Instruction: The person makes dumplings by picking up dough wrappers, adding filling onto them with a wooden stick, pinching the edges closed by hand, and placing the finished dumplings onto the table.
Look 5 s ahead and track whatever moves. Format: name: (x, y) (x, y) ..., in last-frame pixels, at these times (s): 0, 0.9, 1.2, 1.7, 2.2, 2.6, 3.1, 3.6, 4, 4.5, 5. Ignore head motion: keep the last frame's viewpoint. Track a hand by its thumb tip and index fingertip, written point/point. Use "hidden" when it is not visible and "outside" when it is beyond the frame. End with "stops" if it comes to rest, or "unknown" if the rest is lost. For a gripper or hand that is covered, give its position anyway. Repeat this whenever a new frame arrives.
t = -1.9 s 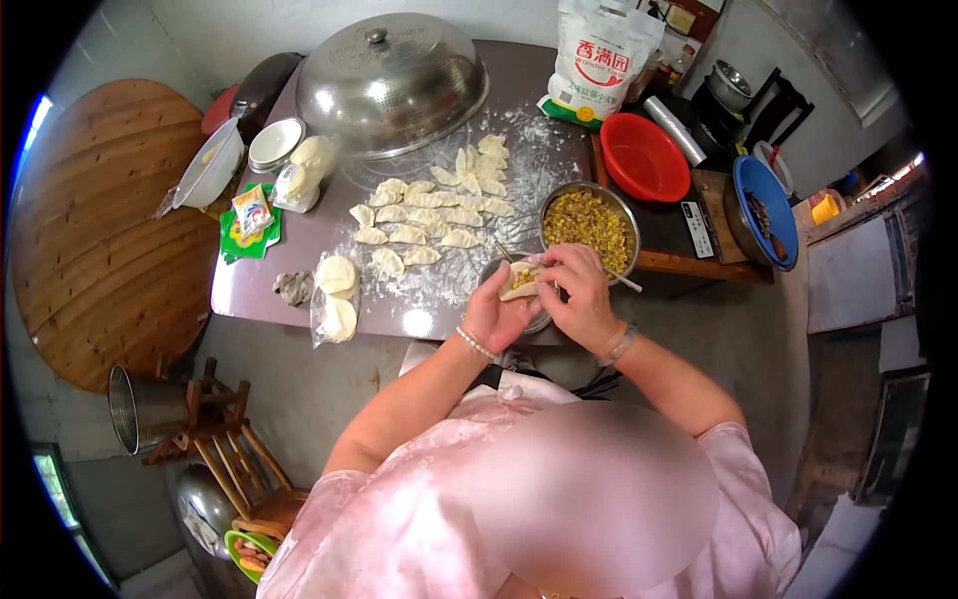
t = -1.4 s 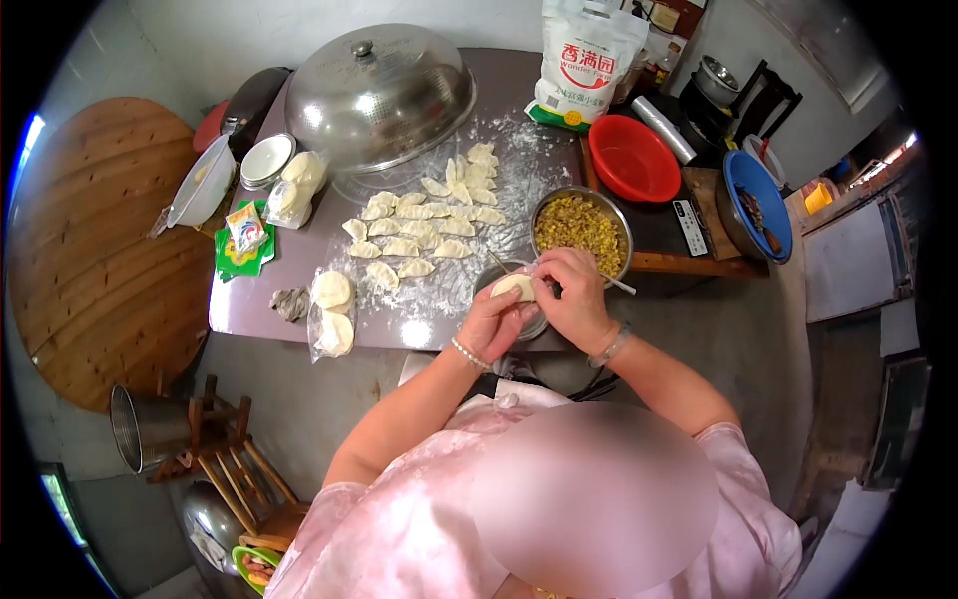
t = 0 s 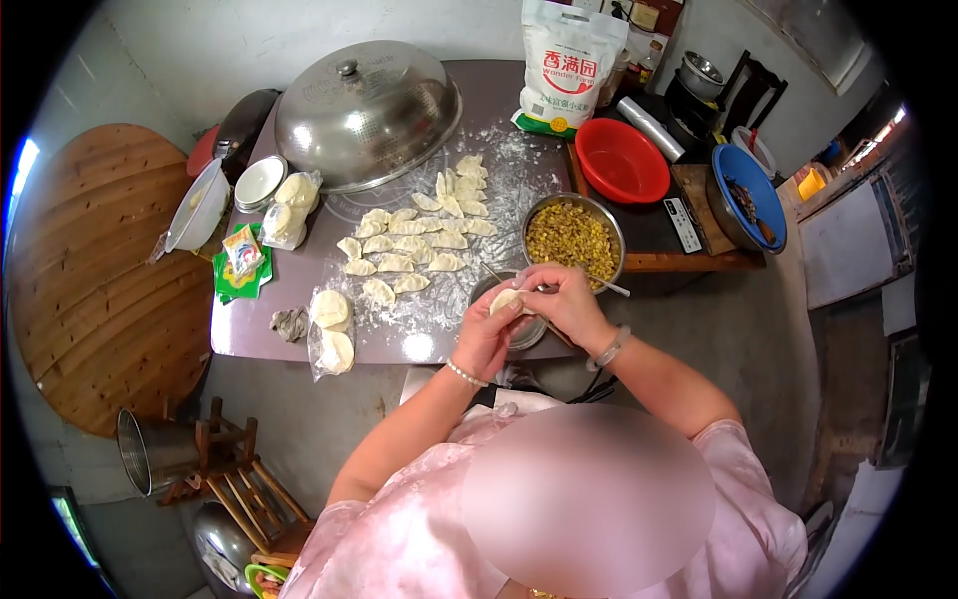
dumpling wrapper with filling: (507, 302) (519, 308) (516, 309) (524, 305) (518, 309) (517, 313) (524, 313) stops
left hand: (517, 302)/(517, 280) (527, 314)/(523, 289) (529, 310)/(527, 292) (519, 301)/(520, 292) (522, 307)/(521, 294) (528, 310)/(525, 301) (539, 318)/(528, 281) (540, 315)/(534, 288) (531, 307)/(531, 303) (535, 314)/(537, 308) (537, 315)/(531, 284)
right hand: (521, 295)/(523, 296) (542, 311)/(537, 294) (539, 306)/(537, 298) (545, 304)/(545, 294) (540, 308)/(544, 301) (541, 314)/(545, 311) (543, 308)/(545, 302) (543, 304)/(544, 298) (546, 302)/(551, 301) (543, 312)/(549, 306) (542, 303)/(542, 293)

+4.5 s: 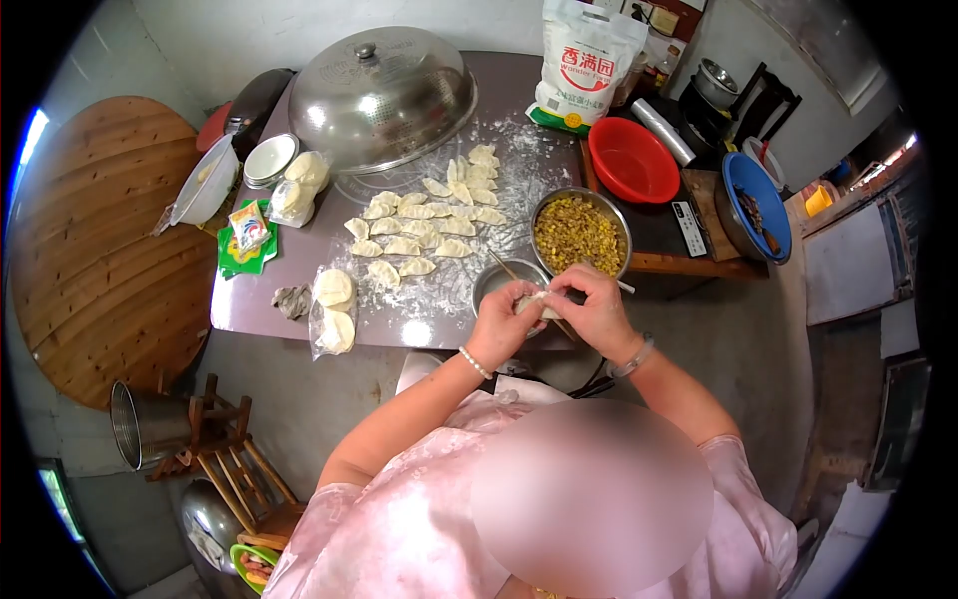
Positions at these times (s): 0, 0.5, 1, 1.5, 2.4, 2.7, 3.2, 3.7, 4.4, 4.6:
dumpling wrapper with filling: (537, 304) (538, 297) (542, 294) (545, 296) (545, 297) (543, 300) (543, 302) (544, 298) (534, 283) (525, 283)
left hand: (542, 302)/(544, 296) (544, 303)/(539, 272) (538, 307)/(534, 288) (536, 297)/(537, 291) (535, 301)/(534, 288) (528, 307)/(526, 298) (527, 299)/(525, 298) (534, 306)/(534, 297) (540, 317)/(538, 314) (542, 313)/(542, 317)
right hand: (550, 300)/(557, 294) (551, 291)/(551, 280) (551, 289)/(548, 285) (546, 294)/(546, 290) (543, 298)/(542, 291) (546, 296)/(544, 291) (539, 305)/(542, 295) (543, 294)/(546, 286) (537, 273)/(528, 271) (527, 273)/(520, 271)

